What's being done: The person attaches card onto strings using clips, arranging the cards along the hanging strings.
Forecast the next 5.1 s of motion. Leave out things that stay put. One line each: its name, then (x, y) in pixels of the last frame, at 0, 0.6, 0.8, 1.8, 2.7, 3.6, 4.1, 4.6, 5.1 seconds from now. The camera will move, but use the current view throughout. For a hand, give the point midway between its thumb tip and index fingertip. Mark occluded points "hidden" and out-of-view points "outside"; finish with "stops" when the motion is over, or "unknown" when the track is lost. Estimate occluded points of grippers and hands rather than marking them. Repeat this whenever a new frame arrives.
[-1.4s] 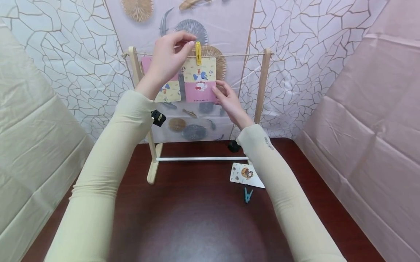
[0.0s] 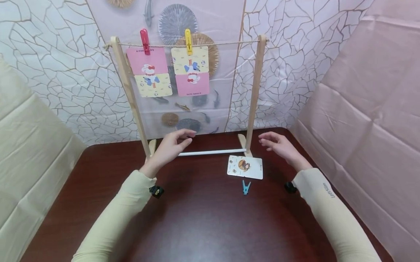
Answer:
white card with monkey picture: (245, 167) (245, 167) (245, 167) (245, 167) (248, 166) (231, 171) (223, 173) (215, 172) (211, 163)
left hand: (199, 137) (208, 150) (212, 151) (232, 162) (234, 160) (223, 160) (218, 164) (210, 164) (205, 158)
right hand: (264, 138) (272, 155) (274, 157) (269, 165) (266, 162) (248, 160) (243, 158) (250, 165) (252, 172)

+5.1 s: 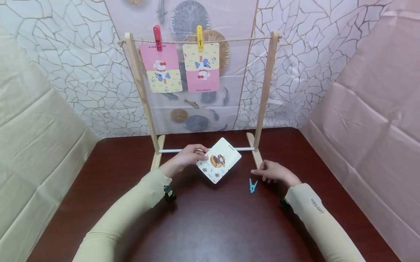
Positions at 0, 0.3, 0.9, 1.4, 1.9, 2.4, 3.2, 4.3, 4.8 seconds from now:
white card with monkey picture: (219, 160) (219, 158) (222, 151) (224, 146) (228, 137) (234, 118) (239, 103) (238, 82) (240, 80)
blue clothespin: (252, 186) (252, 186) (252, 186) (256, 185) (258, 177) (263, 167) (278, 130) (292, 64) (300, 40)
left hand: (213, 155) (213, 154) (215, 148) (217, 143) (220, 135) (224, 117) (229, 104) (228, 87) (229, 84)
right hand: (260, 171) (257, 173) (254, 176) (255, 174) (261, 168) (266, 159) (286, 122) (302, 55) (310, 30)

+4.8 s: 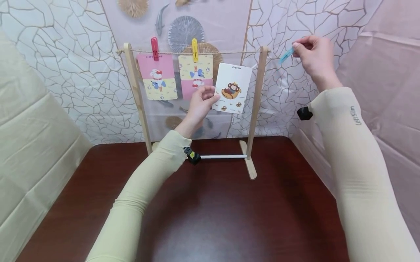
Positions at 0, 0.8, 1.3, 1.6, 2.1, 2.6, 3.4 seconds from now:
white card with monkey picture: (232, 89) (237, 83) (238, 79) stops
blue clothespin: (287, 55) (272, 32) (259, 35) (253, 39) (245, 45) (239, 50) (239, 53)
left hand: (223, 93) (228, 88) stops
right hand: (296, 45) (282, 22) (266, 25) (260, 29) (250, 34) (244, 40) (244, 43)

